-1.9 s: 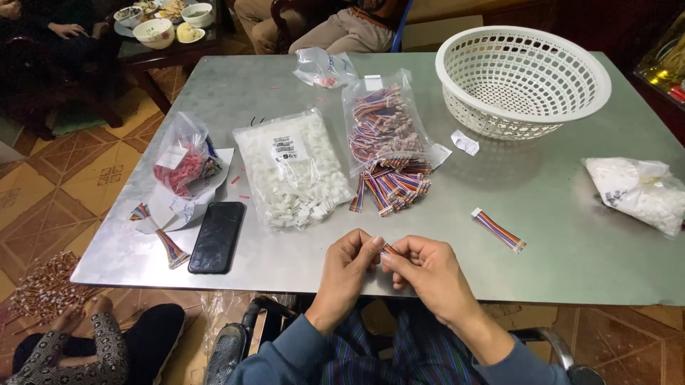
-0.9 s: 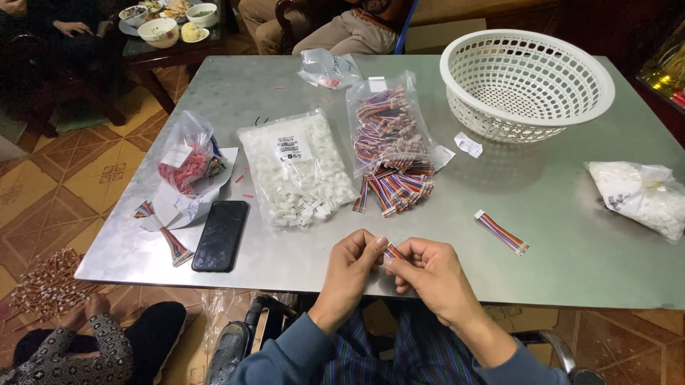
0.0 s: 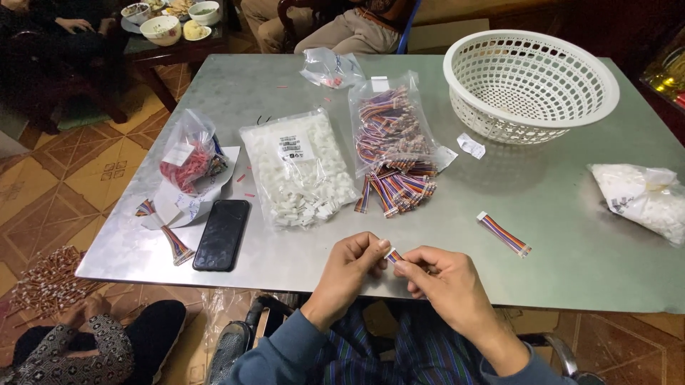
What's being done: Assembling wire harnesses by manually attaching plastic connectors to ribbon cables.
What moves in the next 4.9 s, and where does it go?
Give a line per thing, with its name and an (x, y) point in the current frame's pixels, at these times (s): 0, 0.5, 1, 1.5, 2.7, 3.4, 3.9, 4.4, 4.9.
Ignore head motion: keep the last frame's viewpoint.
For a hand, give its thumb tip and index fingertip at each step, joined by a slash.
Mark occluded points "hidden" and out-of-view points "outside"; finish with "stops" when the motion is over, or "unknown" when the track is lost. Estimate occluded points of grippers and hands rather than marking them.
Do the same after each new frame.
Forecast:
multicolored ribbon cable: (400, 263) (415, 276) (412, 267) (417, 267) (503, 232) (494, 231) stops
multicolored ribbon cable: hidden hidden hidden hidden (371, 193) (398, 246) (372, 242) (402, 247) (411, 253)
left hand: (388, 241)/(382, 262) (381, 262)/(402, 251) (389, 256)/(402, 253) (387, 249)/(404, 259) (370, 215)/(362, 220) (397, 265)/(390, 246) (370, 256)/(365, 237) (403, 272)/(389, 251) (413, 280)/(396, 252)
right hand: (398, 265)/(394, 272) (404, 260)/(402, 271) (402, 264)/(405, 269) (406, 263)/(409, 272) (482, 234)/(486, 231) (416, 243)/(410, 246) (419, 226)/(408, 212) (397, 260)/(400, 272) (411, 247)/(412, 258)

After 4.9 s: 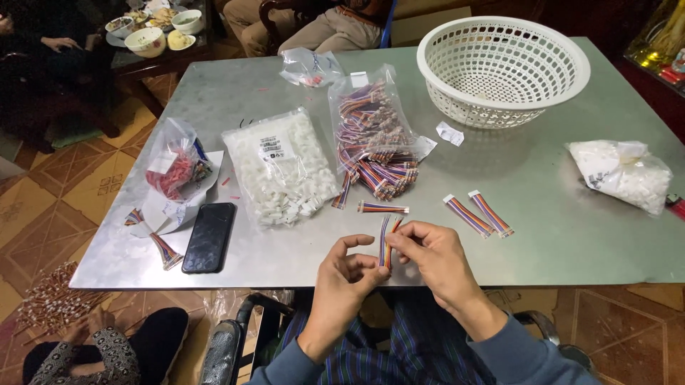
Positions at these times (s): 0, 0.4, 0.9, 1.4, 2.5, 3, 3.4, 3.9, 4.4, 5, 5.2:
multicolored ribbon cable: (386, 242) (385, 247) (387, 257) (391, 263) (384, 254) (389, 260) (388, 261) (389, 262) (390, 266) (384, 256) (385, 254)
left hand: (388, 268)/(373, 242) (386, 272)/(383, 261) (388, 282)/(380, 264) (392, 283)/(386, 292) (386, 273)/(380, 282) (389, 280)/(385, 288) (388, 281)/(383, 290) (390, 283)/(384, 290) (391, 286)/(385, 294) (384, 275)/(385, 279) (387, 276)/(384, 284)
right hand: (387, 236)/(389, 246) (388, 238)/(390, 243) (380, 249)/(389, 261) (389, 240)/(389, 256) (377, 260)/(384, 270) (394, 247)/(395, 249) (396, 248)/(396, 248) (393, 249)/(393, 253) (398, 247)/(395, 253) (376, 268)/(379, 272) (375, 263)/(383, 270)

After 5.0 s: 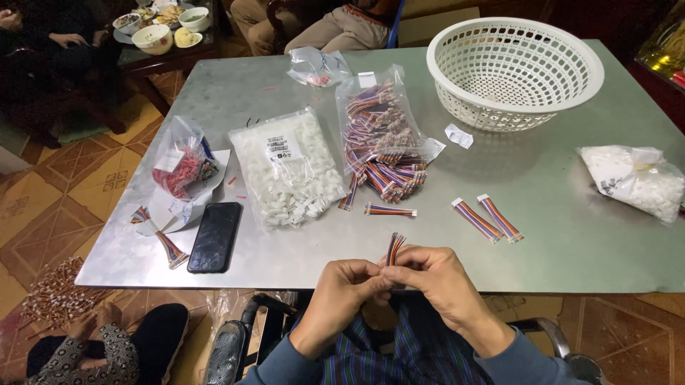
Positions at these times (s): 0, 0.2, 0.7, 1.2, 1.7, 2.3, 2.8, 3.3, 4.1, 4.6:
multicolored ribbon cable: (392, 259) (392, 257) (394, 268) (390, 273) (392, 300) (392, 259) (415, 257) (422, 257) (424, 253) (416, 257)
left hand: (392, 278)/(393, 282) (394, 279)/(391, 287) (399, 292)/(392, 301) (395, 298)/(388, 304) (390, 269)/(387, 274) (381, 242)/(381, 252) (322, 212)/(311, 197) (351, 231)/(348, 212) (357, 234)/(363, 229) (388, 240)/(395, 238)
right hand: (383, 271)/(386, 275) (382, 266)/(391, 273) (386, 260)/(400, 272) (386, 261)/(395, 271) (378, 278)/(389, 294) (389, 255)/(386, 266) (400, 243)/(400, 258) (406, 243)/(404, 253) (413, 248)/(411, 253) (408, 253)/(403, 262)

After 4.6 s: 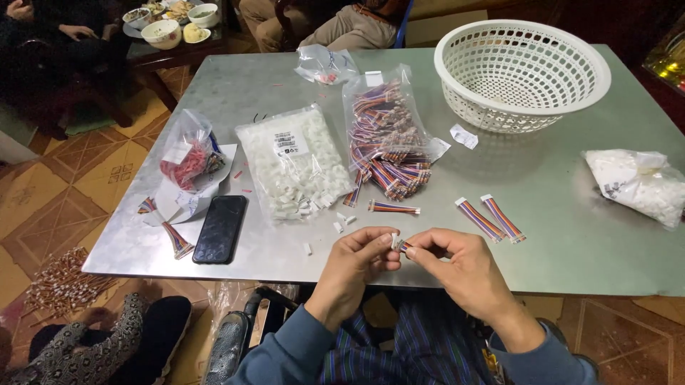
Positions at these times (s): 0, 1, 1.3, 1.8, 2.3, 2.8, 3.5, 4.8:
multicolored ribbon cable: (417, 253) (417, 259) (414, 262) (413, 261) (413, 261) (412, 262) (411, 261) (404, 262)
small white plastic connector: (395, 241) (398, 250) (395, 255) (393, 256) stops
left hand: (391, 237)/(397, 235) (395, 247)/(400, 244) (392, 256)/(399, 249) (391, 257)/(394, 253) stops
right hand: (410, 249)/(405, 258) (408, 255)/(414, 272) (406, 260)/(409, 274) (406, 263)/(414, 278) (404, 261)/(407, 273) (405, 259)/(413, 273) (405, 260)/(404, 271) (394, 263)/(391, 266)

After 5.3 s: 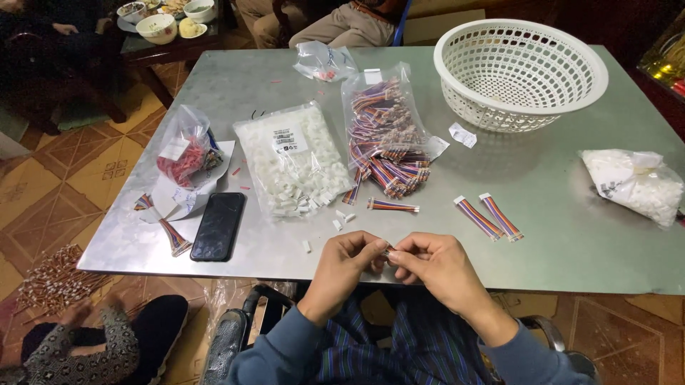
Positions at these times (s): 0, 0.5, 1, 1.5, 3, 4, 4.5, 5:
multicolored ribbon cable: (399, 255) (401, 253) (399, 252) (398, 252) (469, 229) (482, 227) stops
multicolored ribbon cable: (394, 206) (394, 206) (394, 206) (394, 206) (392, 213) (401, 256) (399, 275) (402, 293)
small white plastic connector: (385, 250) (390, 249) (387, 249) (386, 250) (447, 215) (460, 213) stops
left hand: (386, 243)/(390, 251) (390, 240)/(390, 256) (384, 238)/(380, 258) (388, 239)/(384, 257) (373, 222)/(379, 214) (403, 279)/(392, 243) (390, 263)/(391, 253) (400, 261)/(396, 264)
right hand: (395, 257)/(391, 259) (394, 247)/(391, 256) (386, 257)/(393, 262) (388, 253)/(392, 263) (454, 227)/(452, 225) (390, 260)/(396, 269) (391, 261)/(394, 270) (389, 276)/(392, 284)

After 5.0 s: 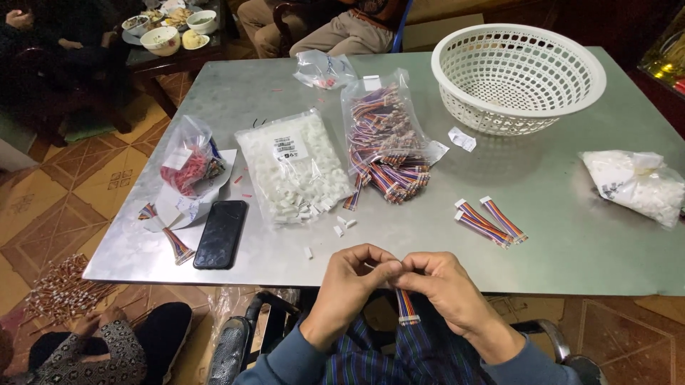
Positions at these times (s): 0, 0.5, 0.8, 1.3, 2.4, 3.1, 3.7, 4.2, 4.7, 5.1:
multicolored ribbon cable: (404, 296) (392, 266) (402, 261) (408, 258) (412, 258) (415, 258) (416, 259) stops
small white plastic connector: (308, 252) (308, 252) hidden hidden (395, 249) (397, 252) (397, 253) stops
left hand: (400, 264)/(397, 267) (382, 251)/(378, 260) (355, 266)/(338, 251) (332, 253)/(327, 254) (392, 242)/(403, 238) (395, 247)/(400, 243) (395, 251)/(399, 245) (397, 262)/(403, 249) stops
right hand: (391, 279)/(394, 287) (382, 263)/(378, 268) (392, 259)/(392, 264) (398, 254)/(400, 266) (407, 257)/(406, 264) (408, 256)/(410, 270) (409, 257)/(409, 267) (408, 263)/(414, 276) (410, 267)/(405, 269) (406, 266)/(401, 268)

